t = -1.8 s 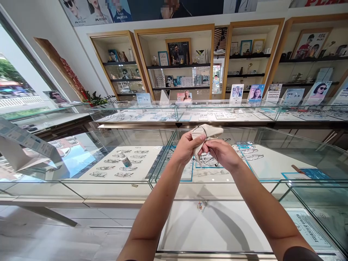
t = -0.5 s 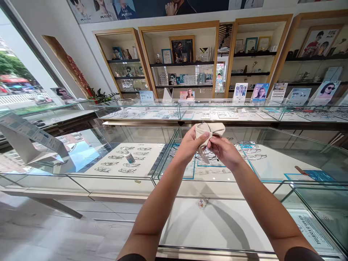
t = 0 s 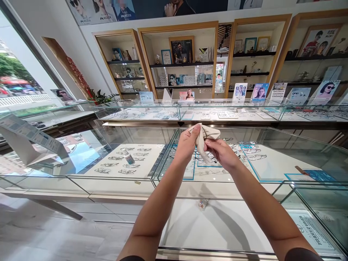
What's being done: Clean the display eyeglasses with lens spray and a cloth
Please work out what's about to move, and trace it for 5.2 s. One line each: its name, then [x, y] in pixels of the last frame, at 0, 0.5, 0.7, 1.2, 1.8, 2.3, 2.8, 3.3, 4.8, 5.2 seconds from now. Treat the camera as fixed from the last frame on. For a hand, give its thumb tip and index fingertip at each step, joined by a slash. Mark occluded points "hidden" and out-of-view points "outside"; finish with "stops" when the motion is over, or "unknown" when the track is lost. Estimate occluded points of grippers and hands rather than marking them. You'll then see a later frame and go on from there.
beige cleaning cloth: [206, 138] [207, 152] [208, 154] [211, 155] [210, 154] [207, 149] [201, 153] [204, 153] stops
thin dark-rimmed eyeglasses: [209, 141] [218, 127] [216, 128] [216, 128] [217, 127] [213, 127] [214, 130] stops
left hand: [201, 124]/[203, 135] [209, 136]/[207, 147] [213, 140]/[210, 152] [219, 140]/[216, 147] [222, 141]/[219, 143] [215, 133]/[214, 133] [213, 141]/[216, 141] [216, 142]/[217, 138] [212, 135]/[214, 141] [217, 142]/[217, 138]
right hand: [205, 140]/[205, 150] [221, 129]/[216, 137] [219, 130]/[214, 138] [217, 130]/[209, 135] [219, 129]/[211, 133] [215, 131]/[208, 130] [214, 133]/[209, 134] [215, 132]/[210, 132] [215, 134]/[213, 134] [215, 132]/[214, 133]

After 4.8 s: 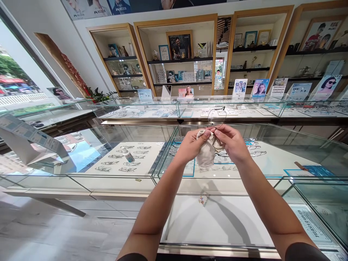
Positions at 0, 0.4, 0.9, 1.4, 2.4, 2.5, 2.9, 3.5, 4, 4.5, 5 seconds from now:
beige cleaning cloth: [205, 151] [204, 149] [206, 143] [187, 130] [180, 131] stops
thin dark-rimmed eyeglasses: [216, 126] [216, 126] [222, 122] [213, 124] [206, 119] [205, 118] [207, 119] stops
left hand: [211, 132]/[214, 138] [217, 139]/[217, 135] [203, 125]/[205, 137] [200, 127]/[198, 125] [200, 127]/[186, 115] [198, 126]/[184, 116] [201, 126]/[186, 116] [205, 127]/[186, 118] [205, 127]/[188, 115] [203, 127]/[187, 113] [201, 127]/[186, 114]
right hand: [214, 131]/[212, 131] [215, 129]/[214, 130] [224, 123]/[222, 126] [220, 128]/[219, 134] [221, 135]/[229, 118] [219, 134]/[228, 119] [220, 130]/[230, 116] stops

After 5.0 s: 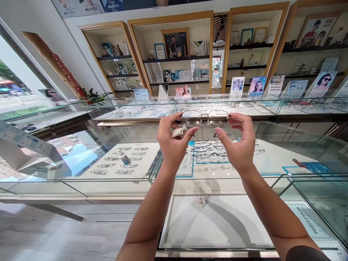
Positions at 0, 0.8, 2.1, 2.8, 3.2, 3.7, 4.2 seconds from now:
beige cleaning cloth: [178, 133] [179, 132] [180, 135] [182, 133] [181, 135] [183, 135] [187, 135]
thin dark-rimmed eyeglasses: [205, 117] [204, 117] [204, 117] [204, 117] [205, 121] [207, 123] [209, 125]
left hand: [198, 128]/[182, 114] [197, 127]/[183, 114] [200, 127]/[182, 115] [199, 126]/[181, 113] [199, 128]/[179, 114] [201, 130]/[183, 113] [205, 133]/[192, 114]
right hand: [217, 129]/[228, 116] [218, 130]/[227, 117] [219, 127]/[225, 113] [218, 130]/[227, 113] [233, 123]/[229, 113] [235, 121]/[228, 118] [228, 124]/[224, 121]

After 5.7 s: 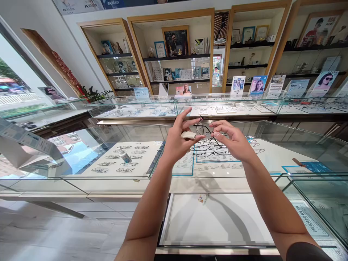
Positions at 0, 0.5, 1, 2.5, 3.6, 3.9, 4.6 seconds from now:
beige cleaning cloth: [189, 136] [190, 141] [196, 138] [198, 129] [181, 131] [156, 152] [151, 153]
thin dark-rimmed eyeglasses: [208, 132] [210, 131] [207, 130] [200, 133] [201, 136] stops
left hand: [206, 140]/[192, 109] [206, 133]/[195, 114] [212, 135]/[211, 135] [197, 134]/[197, 133] [181, 133]/[181, 130] [157, 147]/[157, 142] [177, 153]/[178, 152]
right hand: [213, 133]/[212, 138] [213, 129]/[212, 133] [209, 130]/[208, 131] [226, 117]/[224, 124] [228, 116]/[225, 123] [226, 121]/[222, 129] [213, 153]/[214, 159]

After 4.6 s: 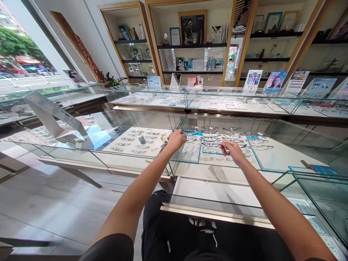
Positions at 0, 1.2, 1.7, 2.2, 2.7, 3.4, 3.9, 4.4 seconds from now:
thin metal-framed eyeglasses: [190, 130] [201, 119] [208, 111] [208, 116] [213, 118] [211, 116] [208, 115] [213, 113]
white counter drawer: [220, 197] [219, 182] hidden hidden hidden hidden hidden hidden
left hand: [186, 140]/[187, 140] [199, 119]/[198, 122] [208, 111]/[206, 114] [208, 117]/[207, 120] [211, 120]/[212, 120] [209, 118]/[207, 117] [206, 116]/[205, 114] [209, 117]/[209, 117]
right hand: [221, 143]/[221, 149] [210, 176]/[205, 164] [207, 159]/[206, 157] [210, 119]/[209, 122] [214, 119]/[215, 122] [220, 119]/[220, 122] [215, 120]/[213, 122] [218, 118]/[221, 110]

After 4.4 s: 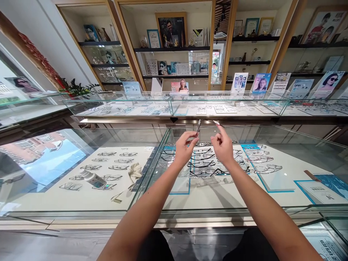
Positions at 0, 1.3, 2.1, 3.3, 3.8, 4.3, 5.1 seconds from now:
thin metal-framed eyeglasses: [204, 132] [211, 133] [216, 130] [199, 141] [208, 135] stops
small white spray bottle: [95, 180] [95, 180] [104, 157] [189, 145] [194, 149] [164, 133] [149, 143]
left hand: [199, 138]/[199, 136] [193, 157]/[183, 143] [118, 150]/[119, 149] [192, 136]/[193, 148] [201, 143]/[196, 154] [170, 132]/[170, 133] [155, 140]/[152, 141]
right hand: [212, 138]/[214, 125] [205, 142]/[203, 138] [213, 136]/[208, 136] [199, 145]/[197, 154] [207, 136]/[202, 142] [209, 136]/[204, 141] [209, 137]/[205, 142]

